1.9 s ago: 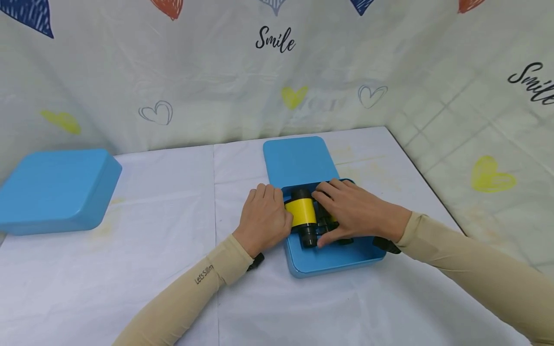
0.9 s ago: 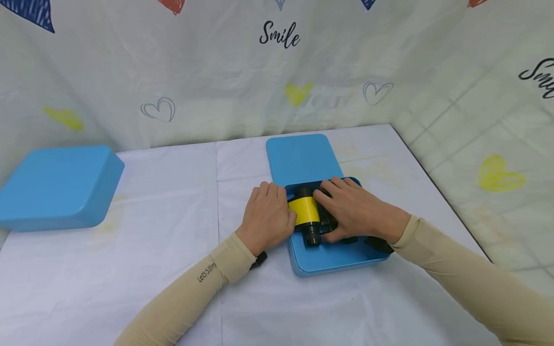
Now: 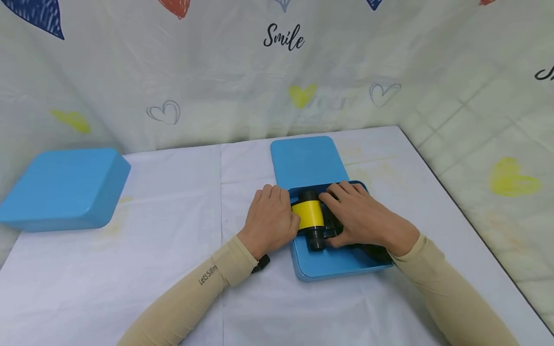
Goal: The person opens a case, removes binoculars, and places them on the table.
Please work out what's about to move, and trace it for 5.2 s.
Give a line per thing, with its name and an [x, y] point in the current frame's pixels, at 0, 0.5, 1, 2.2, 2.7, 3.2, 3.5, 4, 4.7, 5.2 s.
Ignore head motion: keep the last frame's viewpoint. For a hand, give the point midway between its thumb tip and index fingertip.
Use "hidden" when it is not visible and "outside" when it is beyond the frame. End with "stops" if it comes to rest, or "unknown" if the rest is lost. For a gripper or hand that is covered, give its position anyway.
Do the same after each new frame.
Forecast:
yellow and black binoculars: [329, 216] [330, 217] [331, 215] [335, 210] [337, 208] [339, 206] [340, 204] [344, 203] [363, 204] [380, 204]
right hand: [330, 220] [332, 220] [333, 220] [337, 214] [339, 212] [341, 210] [342, 209] [346, 207] [367, 206] [384, 205]

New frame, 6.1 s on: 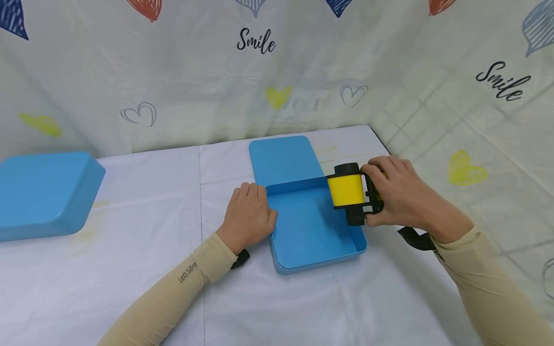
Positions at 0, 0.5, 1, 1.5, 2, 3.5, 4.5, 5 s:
yellow and black binoculars: [370, 193] [381, 194] [384, 195] [386, 196] [386, 198] [381, 204] stops
right hand: [373, 194] [386, 193] [388, 195] [390, 197] [388, 200] [384, 206] stops

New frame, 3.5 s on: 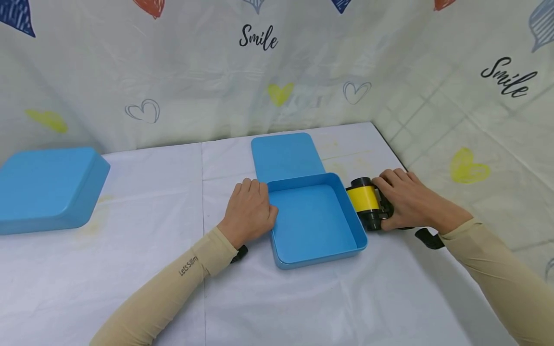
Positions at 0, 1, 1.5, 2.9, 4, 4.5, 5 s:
left hand: [269, 205] [269, 205] [269, 205] [265, 193] [230, 185] [206, 178] [176, 177]
right hand: [385, 204] [385, 205] [385, 205] [377, 182] [329, 164] [303, 160] [276, 156]

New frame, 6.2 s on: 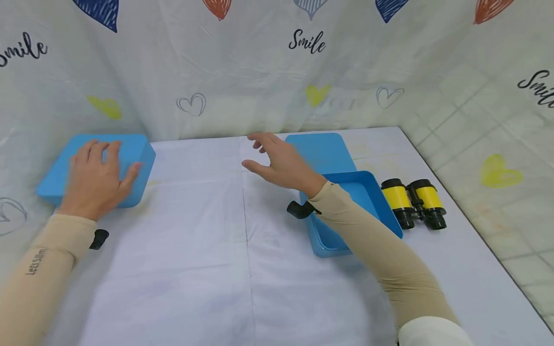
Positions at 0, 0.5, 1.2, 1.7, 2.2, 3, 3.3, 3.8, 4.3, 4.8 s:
closed blue box: [98, 170] [98, 170] [98, 170] [98, 170] [104, 170] [111, 172] [112, 171] [115, 169] [115, 170] [120, 175]
left hand: [132, 154] [106, 154] [89, 156] [91, 163] [80, 164] [86, 170] [82, 173] [83, 176] [85, 183] [90, 189]
right hand: [253, 151] [229, 152] [194, 157] [170, 167] [156, 172] [146, 175] [148, 174] [152, 170] [154, 173] [160, 178]

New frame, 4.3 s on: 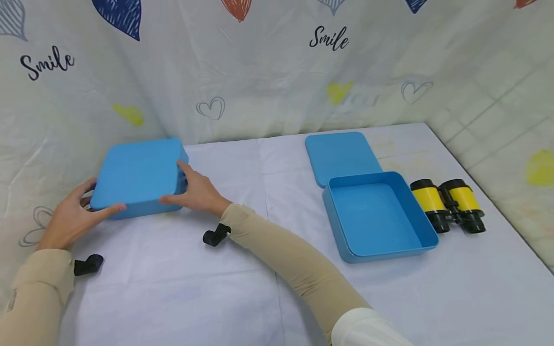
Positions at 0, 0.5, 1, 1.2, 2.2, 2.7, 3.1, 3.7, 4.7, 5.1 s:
closed blue box: [140, 177] [145, 182] [153, 187] [157, 189] [170, 198] [178, 203] [182, 205] [191, 209] [203, 222] [204, 228]
left hand: [111, 190] [116, 196] [123, 201] [126, 203] [139, 213] [145, 219] [150, 222] [158, 227] [170, 240] [171, 247]
right hand: [176, 178] [183, 183] [190, 190] [194, 192] [209, 203] [218, 208] [223, 210] [233, 215] [246, 231] [249, 238]

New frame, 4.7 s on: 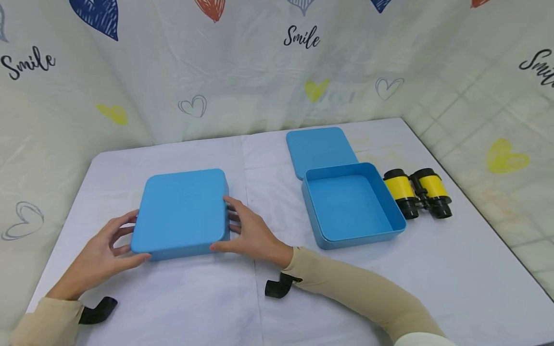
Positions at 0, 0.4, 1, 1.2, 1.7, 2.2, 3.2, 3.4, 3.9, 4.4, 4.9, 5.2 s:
closed blue box: [182, 213] [183, 219] [184, 225] [184, 225] [184, 225] [186, 225] stops
left hand: [151, 233] [152, 239] [153, 245] [152, 247] [145, 225] [152, 207] [150, 214] [149, 217] stops
right hand: [224, 221] [227, 228] [228, 235] [229, 236] [229, 224] [232, 213] [233, 217] [233, 217] [235, 220] stops

